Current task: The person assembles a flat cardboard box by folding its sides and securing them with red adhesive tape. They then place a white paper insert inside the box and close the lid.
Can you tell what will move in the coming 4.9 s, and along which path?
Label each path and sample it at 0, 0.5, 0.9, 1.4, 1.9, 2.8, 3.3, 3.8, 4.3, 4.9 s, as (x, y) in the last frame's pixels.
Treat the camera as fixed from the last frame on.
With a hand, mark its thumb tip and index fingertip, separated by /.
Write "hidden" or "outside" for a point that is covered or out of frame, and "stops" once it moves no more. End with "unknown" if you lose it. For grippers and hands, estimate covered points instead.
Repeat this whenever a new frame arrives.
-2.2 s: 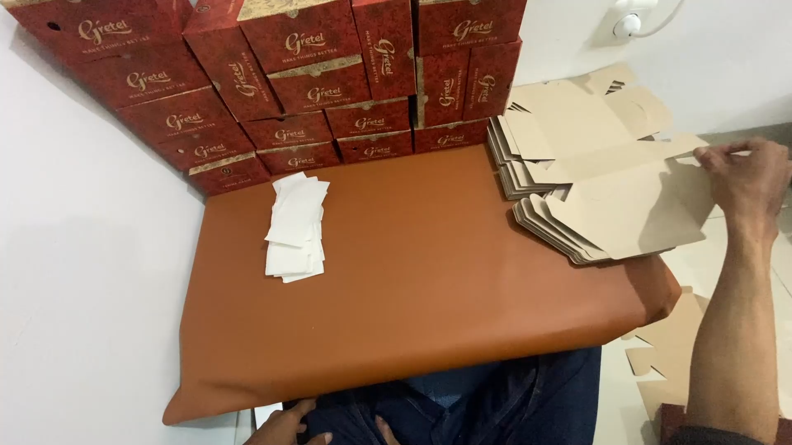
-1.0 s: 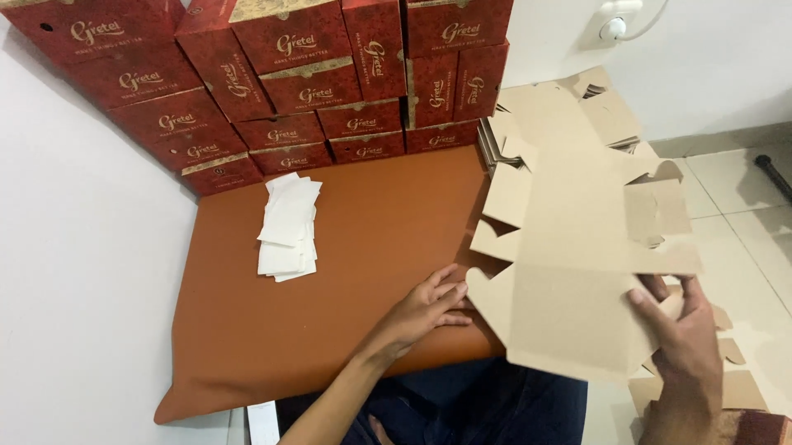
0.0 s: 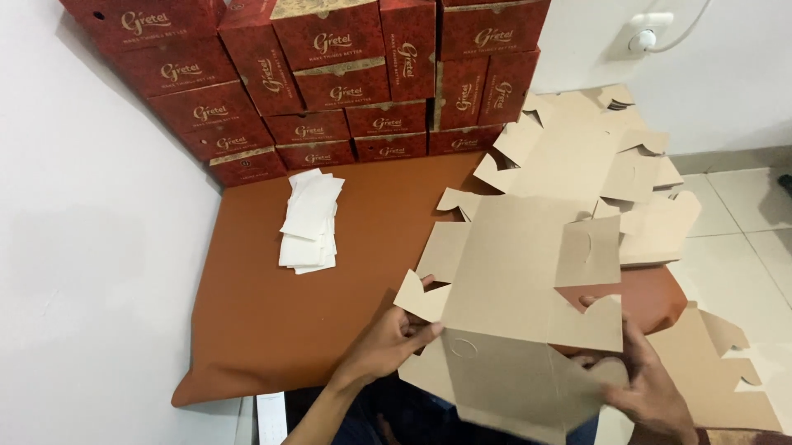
red printed cardboard box blank: (514, 303) (474, 310) (481, 297) (515, 276) (471, 239) (411, 261) (417, 262) (424, 262) (420, 259) (419, 258)
flat tan cardboard box blank: (575, 158) (572, 181) (573, 181) (585, 174) (611, 177) (581, 195) (581, 196) (588, 188) stops
left hand: (442, 325)/(433, 277) (402, 336)/(412, 287) (416, 321)/(427, 278) (454, 313)/(460, 266) (379, 299)/(370, 250) (367, 279)/(364, 249) (378, 287)/(370, 270) (381, 286)/(362, 254) (432, 331)/(422, 272) (433, 328)/(422, 270)
right hand: (594, 385)/(587, 304) (573, 304)/(568, 233) (567, 256)/(562, 227) (586, 273)/(576, 234) (593, 262)/(566, 243) (662, 240)/(620, 211) (560, 250)/(568, 213) (598, 243)/(582, 220) (618, 234)/(594, 212) (522, 304)/(528, 278)

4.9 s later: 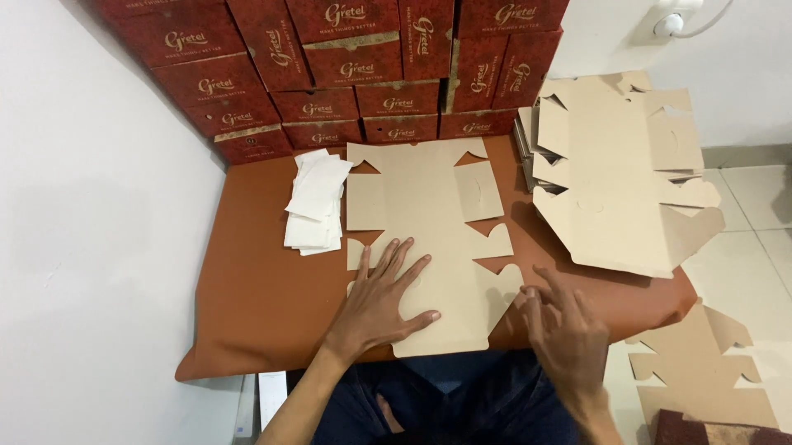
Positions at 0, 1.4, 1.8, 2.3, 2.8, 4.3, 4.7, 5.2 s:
left hand: (439, 314)/(430, 254) (446, 335)/(420, 279) (444, 334)/(430, 287) (380, 312)/(382, 273) (428, 373)/(419, 307) (431, 316)/(429, 280) (429, 316)/(428, 279) (371, 277)/(363, 262)
right hand: (531, 293)/(538, 267) (455, 306)/(448, 287) (448, 320)/(449, 285) (503, 300)/(485, 266) (466, 366)/(469, 280) (475, 275)/(492, 229) (444, 279)/(440, 246) (445, 275)/(436, 250)

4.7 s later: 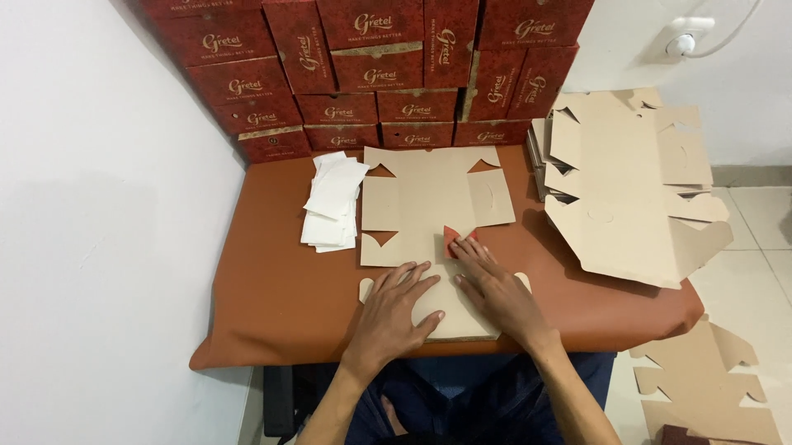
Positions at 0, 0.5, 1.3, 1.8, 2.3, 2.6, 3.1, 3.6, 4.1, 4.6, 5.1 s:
red printed cardboard box blank: (437, 241) (436, 242) (437, 241) (438, 241) (438, 241) (440, 242) (438, 245) (443, 262) (442, 229) (435, 224) (434, 227)
left hand: (440, 316)/(439, 280) (384, 275)/(377, 261) (433, 280)/(424, 258) (408, 266)/(412, 227) (385, 270)/(376, 227) (406, 323)/(406, 266) (392, 344)/(403, 268) (344, 308)/(406, 290) (383, 221)/(388, 241) (389, 217)/(375, 206) (393, 219)/(380, 206)
right hand: (455, 280)/(452, 248) (456, 277)/(447, 253) (456, 277)/(445, 253) (472, 269)/(467, 245) (494, 279)/(498, 258) (485, 356)/(484, 273) (497, 346)/(487, 275) (525, 308)/(495, 297) (496, 220)/(512, 211) (475, 215)/(503, 194) (464, 226)/(477, 207)

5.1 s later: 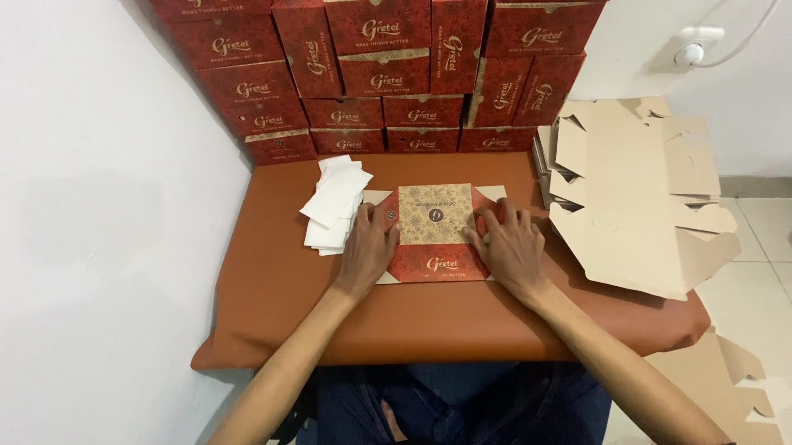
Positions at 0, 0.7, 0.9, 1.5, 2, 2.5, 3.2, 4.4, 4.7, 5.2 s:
red printed cardboard box blank: (438, 234) (437, 235) (437, 233) (439, 233) (439, 231) (440, 225) (439, 232) (437, 247) (439, 253) (438, 260)
left hand: (397, 225)/(385, 211) (438, 259)/(416, 221) (440, 260)/(411, 217) (421, 263)/(392, 197) (416, 261)/(386, 178) (412, 243)/(387, 179) (387, 246)/(400, 238) (459, 296)/(444, 253) (446, 306)/(442, 259) (424, 291)/(420, 262)
right hand: (468, 233)/(481, 215) (450, 251)/(476, 218) (449, 251)/(478, 217) (473, 244)/(476, 208) (467, 245)/(481, 187) (470, 233)/(493, 179) (481, 238)/(488, 246) (421, 218)/(403, 206) (422, 220)/(414, 208) (467, 242)/(467, 225)

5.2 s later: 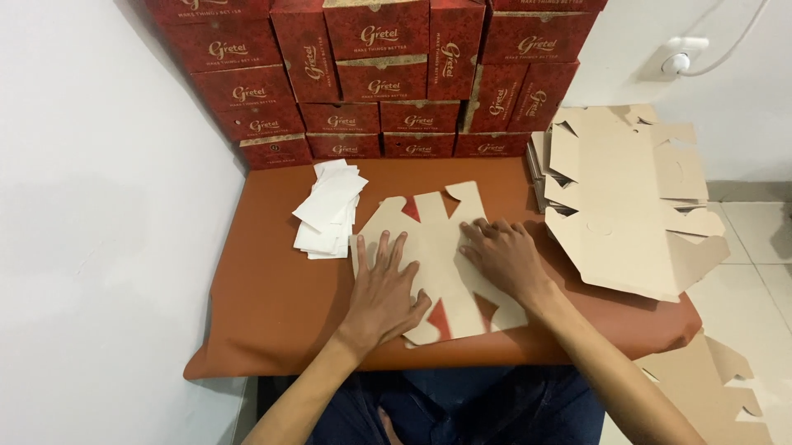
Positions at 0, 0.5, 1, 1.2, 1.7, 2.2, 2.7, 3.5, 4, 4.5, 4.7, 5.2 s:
red printed cardboard box blank: (436, 265) (431, 260) (435, 245) (438, 244) stops
left hand: (424, 296)/(418, 266) (421, 267)/(406, 242) (420, 249)/(424, 223) (430, 257)/(429, 223) (434, 258)/(434, 225) (434, 259)/(433, 225) (419, 244)/(418, 208) (436, 317)/(422, 282) (450, 326)/(435, 289) (393, 307)/(393, 272) (395, 307)/(400, 279) (443, 337)/(436, 277)
right hand: (464, 246)/(464, 230) (471, 274)/(476, 259) (462, 308)/(469, 290) (472, 305)/(473, 295) (505, 298)/(528, 267) (469, 311)/(463, 295) (459, 310)/(468, 282) (464, 312)/(464, 289) (459, 322)/(462, 281) (513, 286)/(508, 257) (513, 292)/(492, 268) (461, 331)/(464, 272)

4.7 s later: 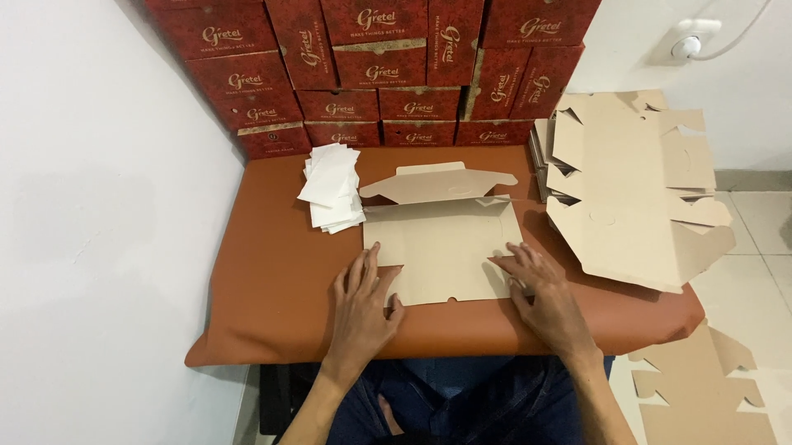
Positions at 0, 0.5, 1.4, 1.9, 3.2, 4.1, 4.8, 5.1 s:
left hand: (394, 297)/(399, 268) (441, 327)/(435, 267) (416, 271)/(402, 280) (429, 276)/(443, 246) (422, 299)/(450, 289) (459, 338)/(454, 304) (445, 330)/(426, 285) (435, 366)/(426, 284)
right hand: (513, 282)/(492, 258) (460, 320)/(464, 262) (463, 268)/(470, 258) (464, 255)/(449, 242) (467, 223)/(466, 203) (492, 272)/(497, 221) (492, 297)/(474, 220) (510, 307)/(487, 240)

